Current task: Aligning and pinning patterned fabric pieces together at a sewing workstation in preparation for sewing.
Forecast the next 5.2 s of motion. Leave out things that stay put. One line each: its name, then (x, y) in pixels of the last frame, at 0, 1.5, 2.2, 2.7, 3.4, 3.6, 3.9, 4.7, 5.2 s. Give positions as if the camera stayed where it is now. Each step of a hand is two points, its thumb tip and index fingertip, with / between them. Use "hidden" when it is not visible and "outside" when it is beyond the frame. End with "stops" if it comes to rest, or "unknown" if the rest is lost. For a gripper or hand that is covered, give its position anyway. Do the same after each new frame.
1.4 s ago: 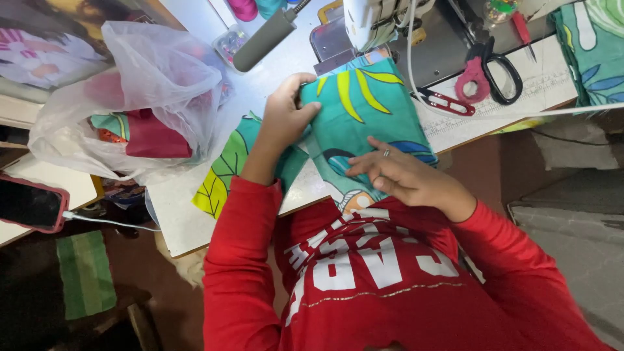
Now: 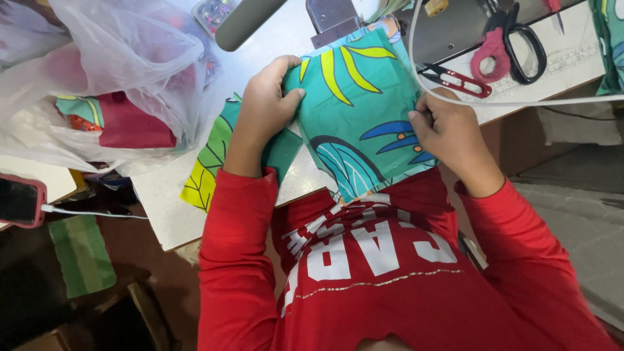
teal fabric stack with yellow fronds and blue leaves: (359, 119) (369, 114) (365, 111) (373, 110) (363, 111) stops
left hand: (300, 92)/(302, 64) (303, 92)/(303, 57) (309, 95)/(304, 60) (341, 97)/(336, 71) (376, 160)/(388, 110) (377, 161)/(389, 110) (375, 156)/(381, 107) (372, 138)/(374, 90) (370, 142)/(372, 94)
right hand: (415, 114)/(425, 120) (419, 118)/(424, 100) (422, 113)/(426, 103) (424, 113)/(423, 101) (422, 112)/(422, 103) (417, 117)/(417, 105) (415, 117)/(411, 107) (421, 115)/(410, 116) (419, 115)/(409, 117)

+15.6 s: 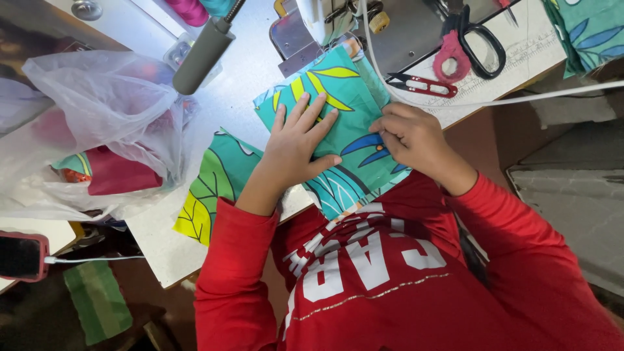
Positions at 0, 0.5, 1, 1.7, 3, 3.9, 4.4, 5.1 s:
teal fabric stack with yellow fronds and blue leaves: (334, 131) (336, 131) (336, 131) (339, 131) (330, 133) (330, 134) (328, 148) (283, 171)
teal fabric with green and yellow leaves: (218, 181) (218, 181) (218, 181) (218, 181) (218, 181) (247, 196) (222, 153) (131, 183)
left hand: (344, 160)/(338, 112) (344, 160)/(338, 112) (343, 160)/(338, 112) (340, 162)/(338, 113) (342, 167)/(340, 115) (234, 159)/(230, 157) (152, 132)/(143, 128) (55, 222)/(25, 225)
right hand: (383, 126)/(374, 128) (383, 127)/(374, 129) (384, 123)/(374, 124) (402, 108)/(396, 96) (370, 133)/(366, 129) (370, 132)/(363, 127) (362, 149)/(356, 141) (318, 191)/(307, 169)

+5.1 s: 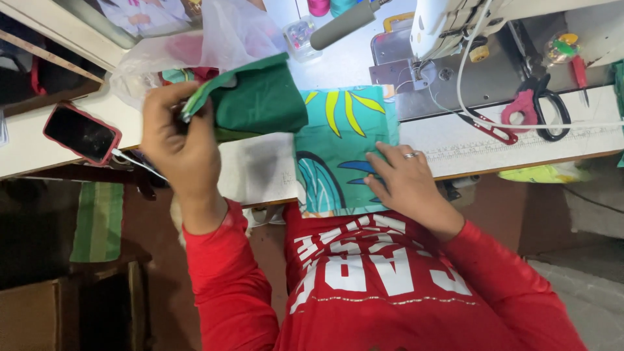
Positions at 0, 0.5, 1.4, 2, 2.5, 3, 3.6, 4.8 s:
teal fabric stack with yellow fronds and blue leaves: (346, 151) (282, 162) (277, 164) (287, 197) (265, 154) (264, 144) (269, 147) (289, 132)
teal fabric with green and yellow leaves: (249, 99) (90, 165) (120, 223) (300, 126) (338, 112) (380, 115) (376, 121) (370, 117)
left hand: (207, 95)/(197, 84) outside (21, 203)/(14, 186) (248, 102)/(244, 99) (277, 136)/(271, 113) (299, 180)/(283, 139) (303, 165)/(298, 137) (350, 79)/(352, 71)
right hand: (368, 179)/(367, 157) (319, 185)/(313, 161) (303, 185)/(269, 167) (321, 146)/(307, 133) (368, 109)/(350, 81) (405, 112)/(399, 80) (401, 110)/(397, 85) (394, 111)/(395, 76)

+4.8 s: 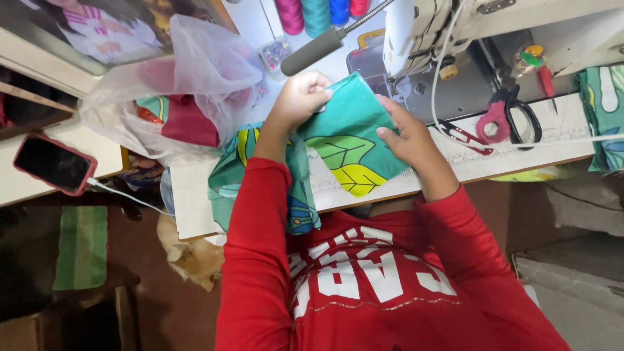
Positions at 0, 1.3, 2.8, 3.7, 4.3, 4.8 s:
teal fabric with green and yellow leaves: (353, 135) (345, 194) (340, 157) (363, 136) (351, 133) (351, 128)
left hand: (331, 97)/(332, 89) (283, 170)/(291, 171) (346, 122)/(335, 113) (335, 107)/(323, 104) (330, 93)/(317, 95) (311, 97)/(300, 97)
right hand: (376, 129)/(374, 95) (399, 213)/(383, 226) (348, 103)/(366, 80) (393, 136)/(397, 125) (386, 139)/(386, 143) (397, 149)/(400, 147)

